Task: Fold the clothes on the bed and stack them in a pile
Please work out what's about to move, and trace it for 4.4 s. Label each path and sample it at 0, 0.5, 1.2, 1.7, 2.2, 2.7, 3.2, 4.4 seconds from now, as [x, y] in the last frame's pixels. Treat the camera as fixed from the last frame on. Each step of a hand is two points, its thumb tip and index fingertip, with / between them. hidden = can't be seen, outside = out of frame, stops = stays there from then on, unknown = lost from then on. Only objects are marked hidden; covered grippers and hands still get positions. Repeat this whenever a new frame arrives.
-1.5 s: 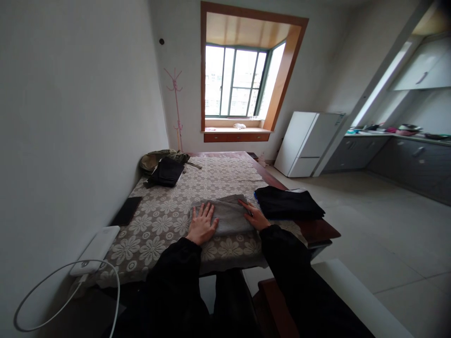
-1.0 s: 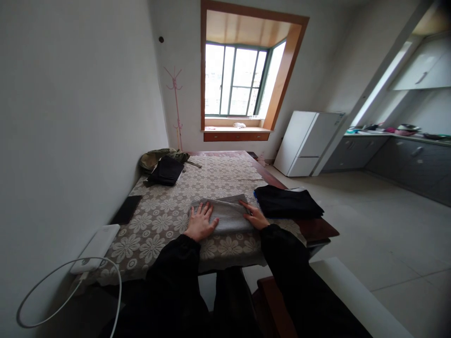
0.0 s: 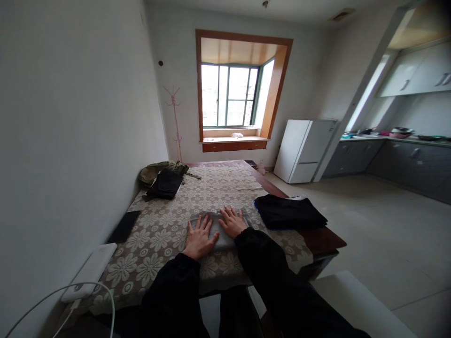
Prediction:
left hand: [217, 234]/[213, 219] [217, 233]/[214, 219] [216, 233]/[211, 217] [216, 233]/[212, 219] [200, 225]/[198, 215] [195, 223]/[186, 217] [194, 223]/[189, 221] [194, 220]/[193, 223]

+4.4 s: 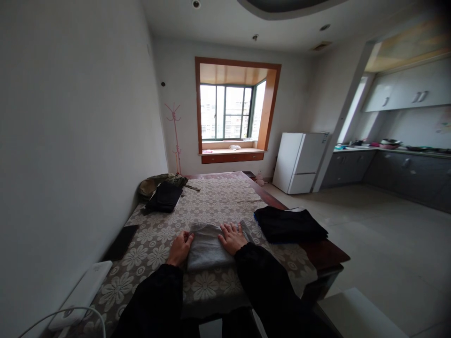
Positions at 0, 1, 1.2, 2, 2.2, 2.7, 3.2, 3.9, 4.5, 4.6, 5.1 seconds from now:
left hand: [193, 234]/[193, 238] [200, 248]/[199, 236] [200, 250]/[201, 235] [201, 248]/[200, 235] [201, 249]/[201, 235] [201, 251]/[202, 236] [200, 253]/[201, 236] [200, 251]/[202, 235] [201, 247]/[202, 236] stops

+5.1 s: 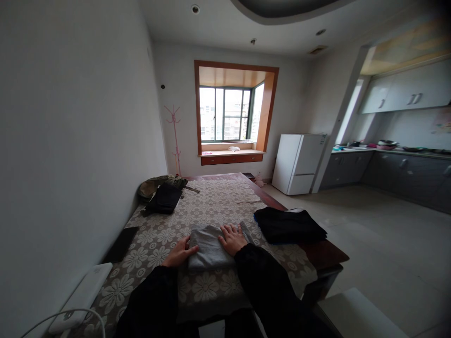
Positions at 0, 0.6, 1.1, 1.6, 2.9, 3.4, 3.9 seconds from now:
left hand: [200, 248]/[201, 237] [200, 245]/[200, 237] [199, 240]/[198, 232] [192, 239]/[192, 229] [189, 246]/[194, 236] [192, 238]/[187, 227] [193, 239]/[195, 235]
right hand: [219, 236]/[220, 227] [219, 237]/[219, 227] [235, 235]/[236, 220] unknown

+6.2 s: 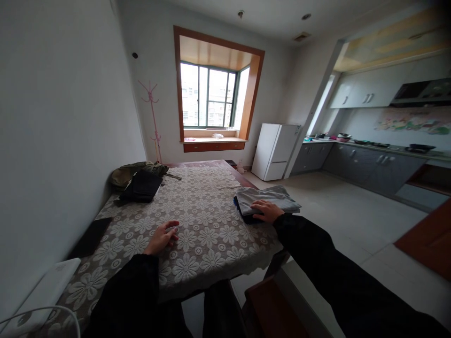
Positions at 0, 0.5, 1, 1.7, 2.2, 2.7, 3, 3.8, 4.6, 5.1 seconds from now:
black T-shirt with patterned panel: [142, 186] [142, 186] [142, 186] [142, 186] [142, 186] [145, 185] [157, 241] [160, 251] [200, 248] [178, 304]
left hand: [178, 229]/[179, 224] [177, 230]/[179, 225] [178, 229]/[180, 224] [178, 230]/[180, 225] [152, 198]/[151, 196] [150, 193]/[150, 186] [178, 286]/[183, 263] [114, 260]/[124, 238] [150, 225]/[153, 228] [29, 277]/[2, 317]
right hand: [255, 214]/[250, 208] [253, 213]/[249, 212] [256, 207]/[251, 207] [241, 200]/[241, 191] [239, 202]/[242, 193] [239, 202]/[242, 193] [233, 205]/[231, 197] [192, 238]/[187, 237] [236, 220]/[234, 222] [275, 223]/[272, 227]

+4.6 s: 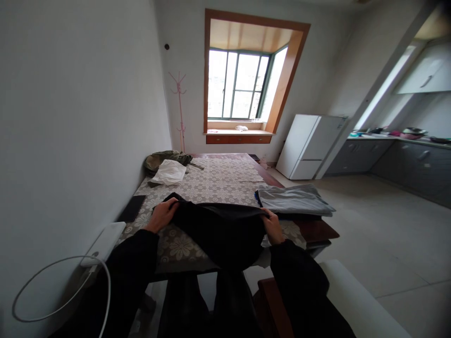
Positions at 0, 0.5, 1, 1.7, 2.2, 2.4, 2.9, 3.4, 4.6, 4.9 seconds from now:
black T-shirt with patterned panel: [220, 230] [208, 263] [210, 230] [204, 237] [202, 237] [202, 237] [202, 235] [198, 232] [200, 237] [203, 234]
left hand: [179, 204]/[180, 207] [112, 220]/[98, 242] [171, 180]/[170, 175] [170, 191]/[168, 194] [166, 196]/[162, 195] [169, 193]/[165, 197] [167, 194]/[165, 192] [161, 227]/[155, 220] [151, 235]/[158, 227] [147, 233]/[153, 230]
right hand: [258, 211]/[255, 213] [304, 215]/[299, 220] [239, 179]/[244, 181] [234, 187]/[233, 187] [233, 191]/[236, 190] [235, 191]/[237, 190] [234, 190]/[233, 185] [196, 213]/[193, 208] [183, 211]/[178, 200] [160, 203]/[158, 201]

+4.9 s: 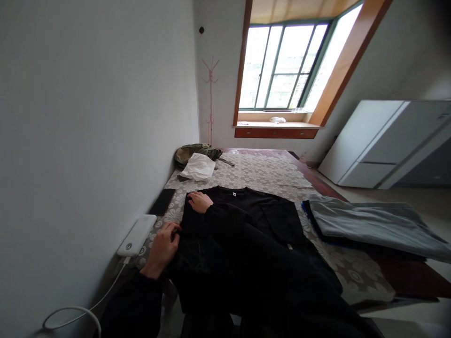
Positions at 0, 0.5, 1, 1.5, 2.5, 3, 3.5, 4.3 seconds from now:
black T-shirt with patterned panel: [236, 246] [236, 246] [238, 246] [237, 247] [231, 244] [228, 241] [226, 243] [234, 244]
left hand: [176, 235]/[182, 231] [173, 237]/[180, 234] [185, 234]/[193, 225] [203, 233]/[202, 218] [302, 234]/[291, 208] unknown
right hand: [189, 202]/[188, 199] [185, 196]/[185, 195] [191, 214]/[186, 204] [284, 240]/[282, 229] [321, 217]/[311, 216] [282, 211]/[274, 204] [272, 208]/[270, 201] [261, 220]/[261, 205]

